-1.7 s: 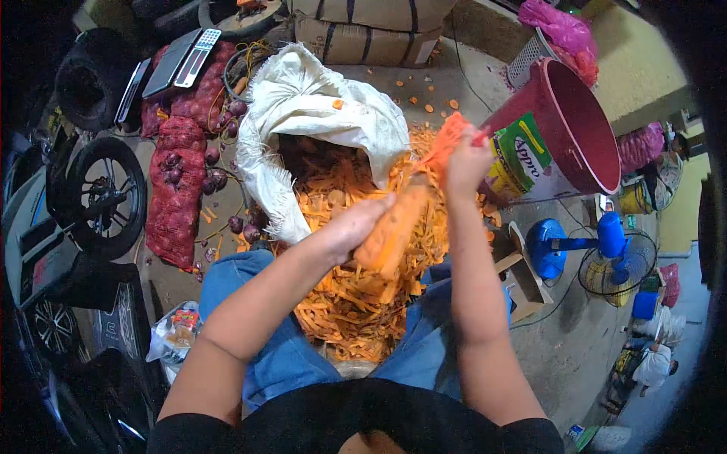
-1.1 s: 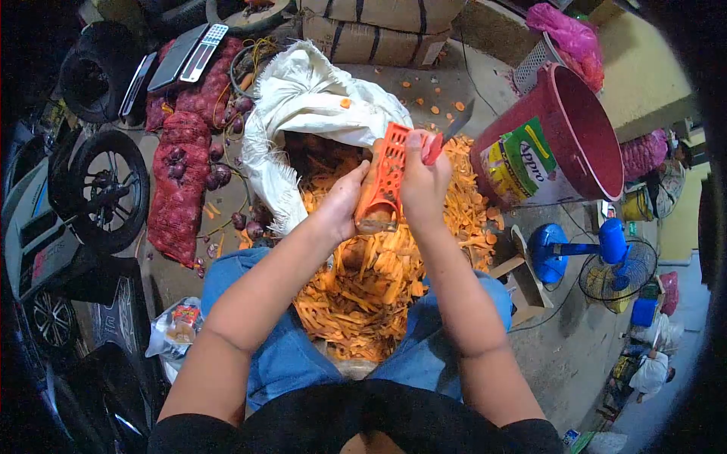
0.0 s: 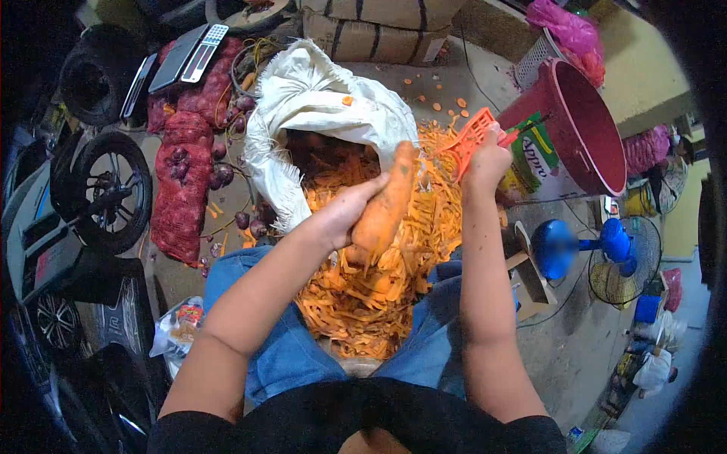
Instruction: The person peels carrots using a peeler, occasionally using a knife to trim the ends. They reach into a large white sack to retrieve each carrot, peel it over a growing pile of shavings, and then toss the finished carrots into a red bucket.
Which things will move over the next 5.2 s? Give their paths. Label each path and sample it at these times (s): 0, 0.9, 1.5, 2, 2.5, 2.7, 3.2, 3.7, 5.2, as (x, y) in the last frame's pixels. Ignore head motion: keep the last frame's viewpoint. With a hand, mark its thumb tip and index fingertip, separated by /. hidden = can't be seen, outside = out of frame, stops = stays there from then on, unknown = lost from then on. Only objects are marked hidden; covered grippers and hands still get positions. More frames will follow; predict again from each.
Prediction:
large thick carrot: (385, 204) (398, 224) (373, 187) (381, 182) (393, 218) (375, 187) (376, 178) (396, 216) (365, 200)
orange plastic peeler: (468, 143) (443, 149) (414, 155) (396, 177) (490, 140) (421, 152) (392, 175) (496, 144) (576, 291)
red-handled knife: (518, 132) (485, 137) (477, 125) (450, 138) (538, 139) (481, 128) (451, 137) (539, 146) (596, 286)
left hand: (388, 178)/(406, 192) (402, 186)/(417, 201) (376, 162)/(397, 172) (374, 166)/(400, 170) (396, 189)/(412, 207) (375, 167)/(391, 180) (367, 165)/(395, 170) (396, 185)/(412, 197) (378, 194)/(381, 185)
right hand: (493, 125)/(482, 133) (472, 127)/(466, 135) (446, 122)/(432, 133) (426, 137)/(419, 148) (522, 124)/(510, 131) (453, 120)/(441, 132) (420, 136)/(413, 148) (523, 135)/(511, 140) (593, 285)/(595, 286)

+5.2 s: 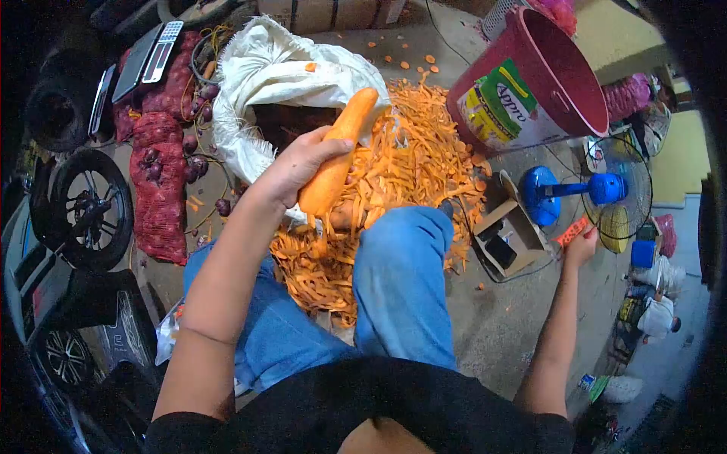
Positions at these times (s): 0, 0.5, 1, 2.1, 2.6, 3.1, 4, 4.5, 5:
large thick carrot: (337, 154) (340, 152) (346, 151) (323, 133) (334, 159) (324, 127) (374, 147) (363, 168) (358, 155)
orange plastic peeler: (571, 233) (531, 279) (532, 267) (537, 198) (434, 162) (369, 171) (392, 180) (434, 114) (382, 143)
red-handled knife: (592, 226) (549, 262) (547, 253) (566, 196) (466, 105) (374, 136) (443, 103) (474, 90) (429, 96)
left hand: (350, 144)/(353, 138) (359, 142)/(357, 134) (365, 149)/(363, 135) (338, 133)/(333, 119) (329, 125)/(356, 137) (337, 149)/(330, 127) (365, 159)/(368, 131) (377, 151)/(374, 140) (348, 125)/(379, 130)
right hand: (589, 225)/(591, 226) (543, 272)/(548, 270) (539, 259)/(544, 258) (554, 186)/(549, 185) (439, 118)/(435, 127) (364, 141)/(372, 145) (385, 145)/(379, 150) (452, 87)/(442, 95) (398, 103)/(388, 115)

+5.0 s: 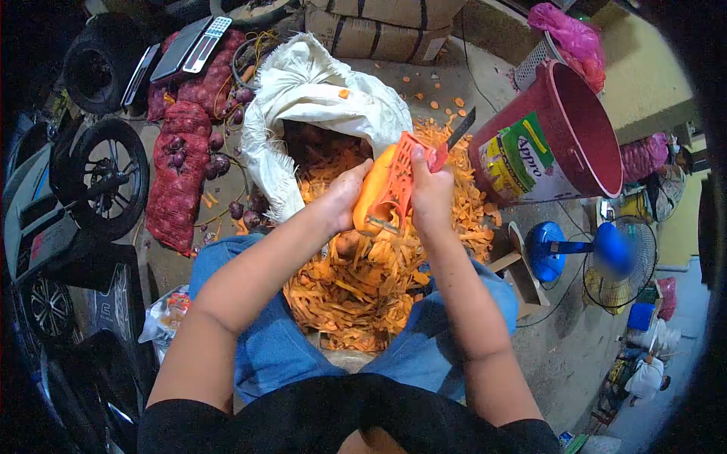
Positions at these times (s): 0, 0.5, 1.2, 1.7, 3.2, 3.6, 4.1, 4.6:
large thick carrot: (374, 188) (381, 184) (365, 184) (362, 184) (362, 175) (362, 178) (354, 177) (360, 178)
orange plastic peeler: (398, 182) (468, 157) (421, 198) (416, 198) (399, 210) (404, 204) (405, 195) (404, 202)
red-handled knife: (449, 143) (511, 140) (408, 153) (402, 156) (384, 172) (392, 163) (398, 153) (393, 161)
left hand: (369, 158)/(397, 168) (395, 166)/(395, 168) (387, 163)/(381, 163) (383, 162)/(380, 163) (382, 180)/(384, 158) (383, 188)/(381, 163) stops
right hand: (418, 146)/(408, 156) (495, 137)/(488, 143) (429, 172)/(436, 163) (421, 172)/(431, 166) (400, 186)/(411, 180) (410, 181)/(418, 173) (414, 172)/(420, 165) (413, 180)/(417, 171)

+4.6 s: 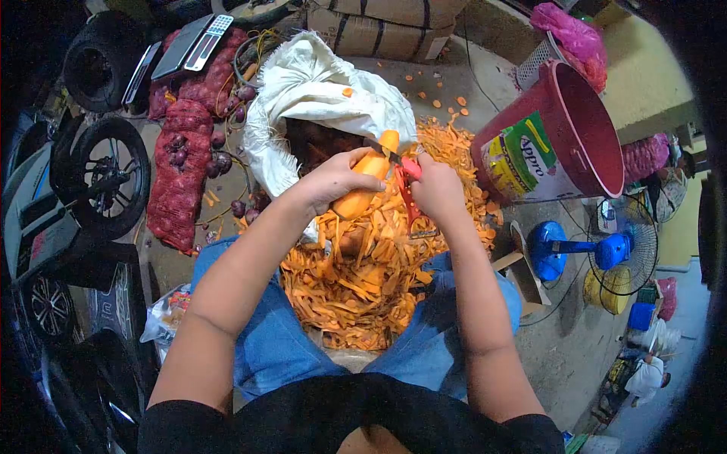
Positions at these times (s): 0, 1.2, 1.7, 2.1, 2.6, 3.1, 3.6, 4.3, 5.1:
large thick carrot: (366, 177) (357, 167) (351, 161) stops
orange plastic peeler: (409, 201) (408, 191) (392, 210) (389, 217) stops
red-handled knife: (398, 160) (417, 154) (380, 171) (366, 188) (368, 184) (372, 178) (369, 182) stops
left hand: (386, 187)/(383, 162) (365, 147)/(372, 148) (350, 132)/(370, 143) (341, 128)/(362, 140) stops
right hand: (418, 180)/(422, 170) (417, 171)/(420, 168) (397, 181)/(403, 172) (385, 195)/(391, 181) (387, 188)/(394, 179) (389, 186)/(396, 175) (387, 190)/(395, 179) (388, 187)/(395, 178) (384, 192)/(392, 180)

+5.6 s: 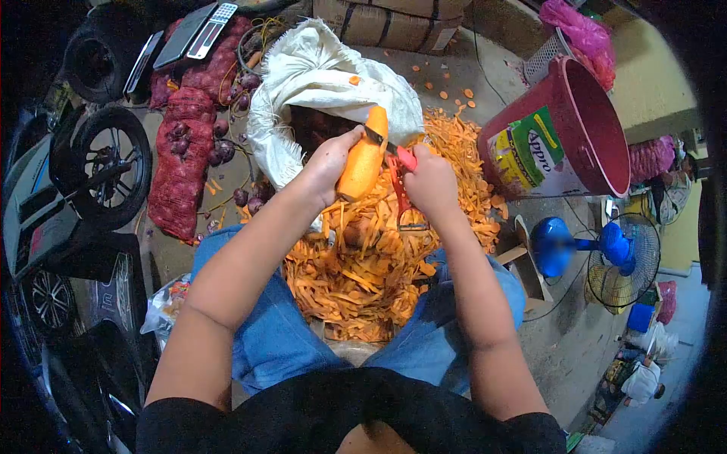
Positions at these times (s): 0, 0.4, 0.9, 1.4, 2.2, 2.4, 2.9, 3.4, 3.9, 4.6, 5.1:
large thick carrot: (363, 157) (360, 149) (364, 153) (363, 153) (389, 144) (397, 152) (376, 139) (387, 156) (389, 177) (514, 126) hidden
orange plastic peeler: (401, 190) (396, 203) (401, 197) (411, 177) (422, 192) (430, 186) (413, 190) (417, 200) (428, 181) (587, 188) (582, 191)
red-handled knife: (393, 149) (379, 166) (388, 157) (420, 133) (438, 127) (452, 126) (418, 149) (416, 166) (445, 146) (634, 203) (629, 197)
left hand: (361, 128)/(380, 141) (355, 120)/(374, 133) (359, 124)/(379, 138) (370, 129)/(379, 136) (378, 142)/(380, 124) (369, 170)/(375, 146) (380, 170)/(382, 129) (385, 177)/(391, 141) (388, 198)/(399, 161) (519, 141)/(530, 138) (403, 145)/(405, 136)
right hand: (411, 171)/(416, 162) (395, 175)/(403, 167) (402, 169)/(413, 164) (424, 161)/(428, 160) (416, 150)/(407, 148) (430, 139)/(416, 138) (417, 164)/(423, 162) (419, 172)/(430, 168) (436, 155)/(438, 156) (614, 177)/(606, 171) (607, 178)/(600, 170)

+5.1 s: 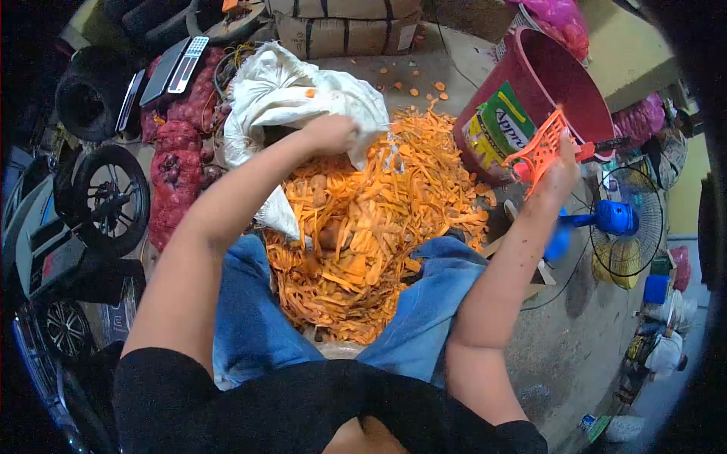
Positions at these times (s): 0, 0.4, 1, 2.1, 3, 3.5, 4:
orange plastic peeler: (540, 153) (505, 136) (441, 137) (426, 144) (354, 150) (334, 161) (355, 139)
red-handled knife: (596, 148) (560, 116) (481, 95) (453, 109) (399, 109) (379, 111) (403, 101)
smaller carrot: hidden hidden hidden hidden (318, 188) (330, 193) (335, 183)
left hand: (351, 144)/(354, 135) (276, 198)/(275, 190) (279, 154)/(279, 149) (287, 146)/(288, 138) (311, 162)/(336, 169) (324, 150)/(344, 155) (330, 159)/(352, 166)
right hand: (565, 132)/(556, 126) (526, 106)/(519, 107) (453, 101)/(453, 104) (431, 112)/(435, 120) (370, 118)/(360, 130) (350, 121)/(347, 136) (379, 109)/(377, 121)

